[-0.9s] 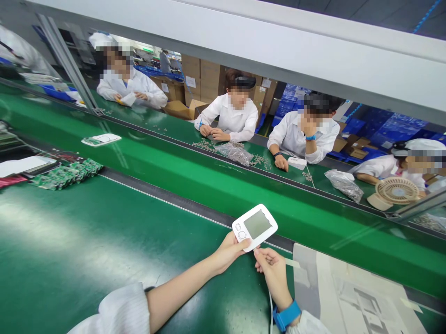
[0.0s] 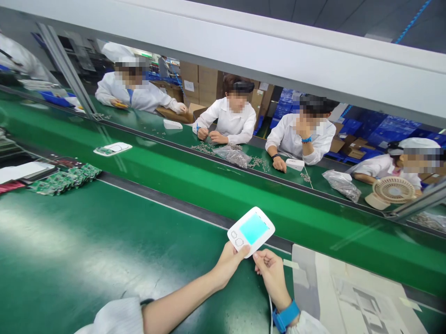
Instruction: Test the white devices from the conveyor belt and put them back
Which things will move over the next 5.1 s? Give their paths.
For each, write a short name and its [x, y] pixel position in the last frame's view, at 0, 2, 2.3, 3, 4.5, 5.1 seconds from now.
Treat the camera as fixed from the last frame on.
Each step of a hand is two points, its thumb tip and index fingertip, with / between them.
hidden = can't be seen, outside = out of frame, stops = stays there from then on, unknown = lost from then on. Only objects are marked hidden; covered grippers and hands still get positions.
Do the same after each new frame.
white device with LCD screen: [251, 232] [256, 258] [257, 236] [254, 234] [260, 217] [341, 244]
white power cable: [270, 297] hidden hidden [258, 288] [258, 284] [261, 285]
left hand: [252, 245]/[255, 236] [251, 288]/[249, 258] [253, 257]/[254, 245] [247, 231]/[250, 228] [258, 225]/[263, 213] [279, 243]/[283, 228]

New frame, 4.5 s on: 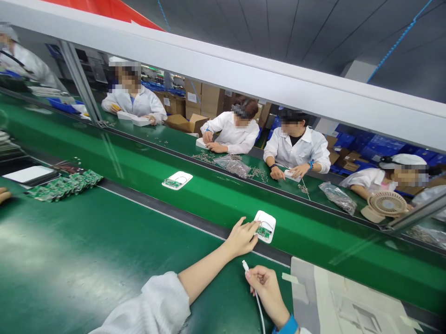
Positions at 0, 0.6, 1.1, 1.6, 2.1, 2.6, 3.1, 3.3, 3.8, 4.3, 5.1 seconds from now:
white device with LCD screen: [263, 226] [338, 253] stops
white device with LCD screen: [177, 180] [177, 180] [177, 180] [177, 180] [220, 196] [220, 186] [251, 218] [263, 238] stops
white power cable: [258, 299] [261, 300] [263, 301] [268, 305] [269, 310] [266, 306] [265, 302] [270, 306] [272, 308] [273, 309] [272, 311]
left hand: [258, 237]/[262, 224] [279, 255]/[282, 239] [293, 259]/[295, 247] [265, 215]/[260, 195] [221, 203]/[213, 199] [215, 193]/[212, 193] [241, 223]/[240, 217] [252, 246]/[254, 239] [251, 245]/[254, 239] [252, 246]/[254, 239] [252, 251]/[252, 240]
right hand: [246, 272]/[246, 281] [250, 270]/[249, 278] [254, 266]/[253, 274] [258, 267]/[258, 274] [258, 268]/[257, 275] [257, 267]/[257, 275] [258, 264]/[255, 268] [259, 264]/[257, 272] [258, 264]/[258, 272] [257, 264]/[258, 276] [255, 266]/[258, 279]

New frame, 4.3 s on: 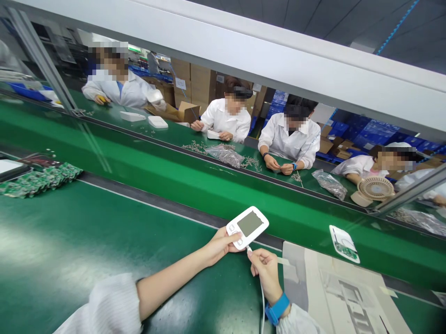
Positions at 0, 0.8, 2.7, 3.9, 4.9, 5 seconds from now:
white device with LCD screen: [247, 227] [245, 228] hidden [207, 181] [228, 203] [228, 203]
white power cable: [263, 290] [262, 293] [274, 291] [261, 285] [266, 281] [265, 281]
left hand: [243, 234]/[245, 227] [243, 239]/[244, 228] [246, 250]/[241, 233] [207, 187]/[205, 183] [250, 264]/[261, 252] [250, 263]/[260, 253]
right hand: [248, 251]/[250, 261] [246, 253]/[249, 264] [262, 249]/[256, 251] [251, 255]/[253, 266] [260, 256]/[261, 260] [260, 256]/[261, 260]

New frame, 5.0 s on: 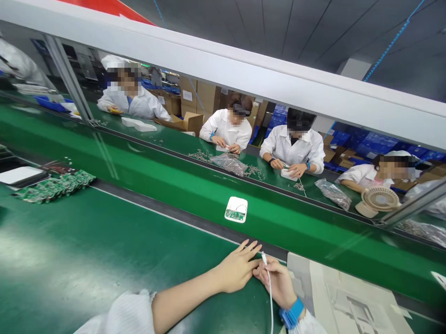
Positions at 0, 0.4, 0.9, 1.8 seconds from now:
left hand: [254, 274]/[265, 263] [247, 236]/[249, 220] [257, 240]/[258, 219] [259, 259]/[263, 243]

